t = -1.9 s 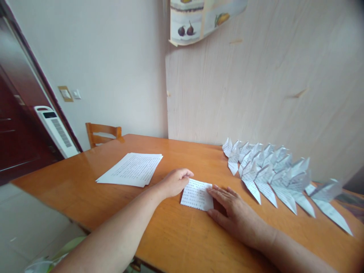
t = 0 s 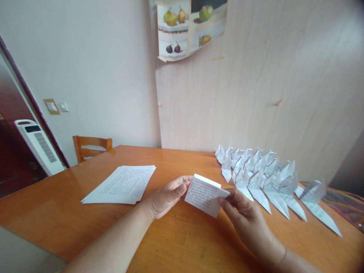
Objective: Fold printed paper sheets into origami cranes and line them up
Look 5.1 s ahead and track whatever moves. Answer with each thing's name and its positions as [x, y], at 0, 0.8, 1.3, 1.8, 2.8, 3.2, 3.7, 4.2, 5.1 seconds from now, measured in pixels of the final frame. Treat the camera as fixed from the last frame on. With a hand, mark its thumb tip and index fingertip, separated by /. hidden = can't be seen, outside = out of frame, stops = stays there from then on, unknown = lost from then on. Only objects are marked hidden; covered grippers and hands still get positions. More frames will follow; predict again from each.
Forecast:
folded printed paper sheet: [204, 196] [202, 195] [206, 201] [208, 202] [206, 199] [205, 199] [212, 195] [211, 212] [211, 221]
left hand: [188, 186]/[197, 179] [194, 186]/[197, 182] [200, 200]/[205, 199] [203, 210]/[211, 210] [193, 195]/[198, 190] [195, 197]/[199, 199] [184, 186]/[188, 187] [194, 191]/[199, 182] [198, 194]/[195, 197]
right hand: [221, 200]/[217, 199] [217, 203]/[211, 202] [216, 209]/[210, 202] [216, 213]/[210, 212] [224, 202]/[217, 199] [220, 206]/[212, 202] [231, 196]/[227, 196] [228, 191]/[231, 207] [230, 190]/[229, 212]

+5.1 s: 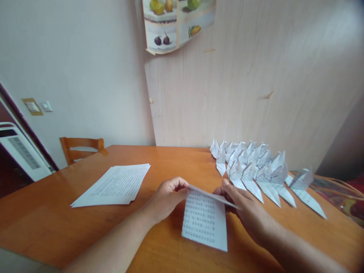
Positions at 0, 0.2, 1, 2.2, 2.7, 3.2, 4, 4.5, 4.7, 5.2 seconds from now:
folded printed paper sheet: [206, 215] [205, 203] [209, 208] [207, 210] [201, 204] [201, 208] [202, 204] stops
left hand: [192, 189]/[189, 193] [190, 188]/[186, 192] [194, 193]/[194, 193] [197, 217]/[199, 214] [194, 213]/[197, 210] [189, 209]/[195, 212] [192, 215]/[196, 215] [200, 215]/[196, 213] stops
right hand: [224, 183]/[223, 205] [226, 181]/[218, 198] [216, 191]/[216, 192] [218, 193]/[217, 186] [222, 231]/[203, 212] [225, 234]/[214, 238] [214, 203]/[226, 215] [214, 203]/[219, 208] [215, 204]/[219, 206] [215, 204]/[216, 206]

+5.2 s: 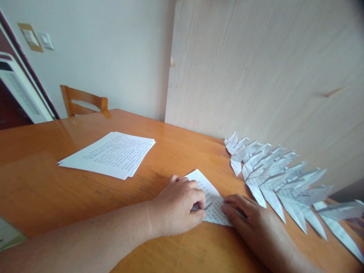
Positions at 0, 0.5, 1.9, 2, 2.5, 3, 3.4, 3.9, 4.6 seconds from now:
left hand: [204, 215]/[201, 212] [195, 203]/[201, 209] [201, 213]/[204, 219] [202, 213]/[204, 220] [201, 213]/[210, 219] [199, 204]/[207, 204] [189, 204]/[202, 201] [201, 210]/[202, 206] [204, 214]/[212, 214]
right hand: [226, 207]/[224, 208] [226, 209]/[224, 207] [227, 207]/[223, 207] [226, 207]/[224, 208] [230, 217]/[221, 210] [223, 234]/[214, 219] [222, 234]/[213, 219] [225, 235]/[216, 220] [225, 234]/[212, 220]

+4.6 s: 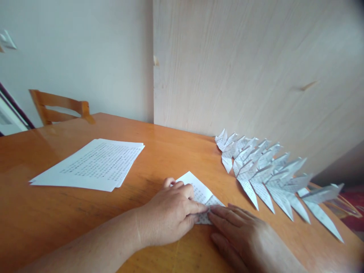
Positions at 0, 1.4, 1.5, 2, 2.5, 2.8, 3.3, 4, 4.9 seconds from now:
folded printed paper sheet: [202, 197] [205, 202] [206, 202] [204, 201] [203, 203] [203, 203] [205, 203] [208, 207] [211, 207]
left hand: [198, 217]/[206, 216] [199, 219]/[210, 213] [199, 219]/[209, 212] [199, 220]/[207, 213] [191, 212]/[209, 213] [192, 214]/[208, 213] [198, 218]/[207, 212] [197, 216]/[208, 212] [197, 215]/[208, 211]
right hand: [219, 235]/[207, 222] outside/[211, 224] outside/[210, 222] outside/[198, 231] outside/[191, 229] outside/[190, 228] outside/[199, 235] outside/[221, 236] outside/[239, 239]

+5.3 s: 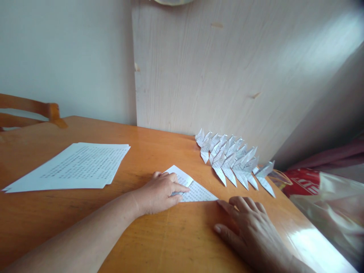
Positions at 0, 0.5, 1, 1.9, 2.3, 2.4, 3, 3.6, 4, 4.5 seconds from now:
folded printed paper sheet: [192, 189] [187, 186] [182, 183] [187, 186] [190, 188] [190, 187] [192, 187] [190, 188] [189, 187] [186, 161]
left hand: [182, 197]/[190, 193] [182, 198]/[190, 193] [177, 195]/[186, 187] [177, 199]/[188, 193] [176, 198]/[188, 195] [176, 198]/[189, 195] [177, 197]/[188, 195] [179, 193]/[183, 188] [183, 211]/[186, 191] [177, 168]/[177, 173]
right hand: [219, 226]/[220, 207] [198, 197]/[198, 200] [185, 204]/[188, 203] [198, 203]/[202, 201] [212, 202]/[216, 199] [217, 202]/[221, 199] [225, 200]/[225, 198] [215, 191]/[219, 197] [214, 193]/[215, 195] [219, 182]/[217, 180]

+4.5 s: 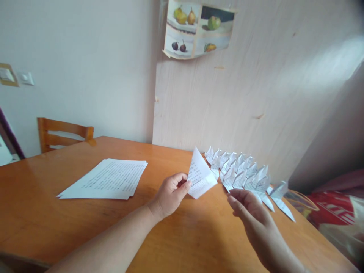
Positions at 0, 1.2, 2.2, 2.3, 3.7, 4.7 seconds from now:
folded printed paper sheet: [200, 176] [206, 214] [205, 207] [205, 206] [202, 204] [202, 204]
left hand: [192, 182]/[191, 187] [190, 210]/[196, 211] [196, 210]/[194, 214] [199, 212]/[194, 213] [190, 210]/[194, 215] [195, 213]/[194, 212]
right hand: [231, 197]/[229, 196] [225, 248]/[207, 228] [215, 208]/[222, 219] [216, 208]/[220, 217] [216, 222]/[208, 213] [216, 222]/[209, 214]

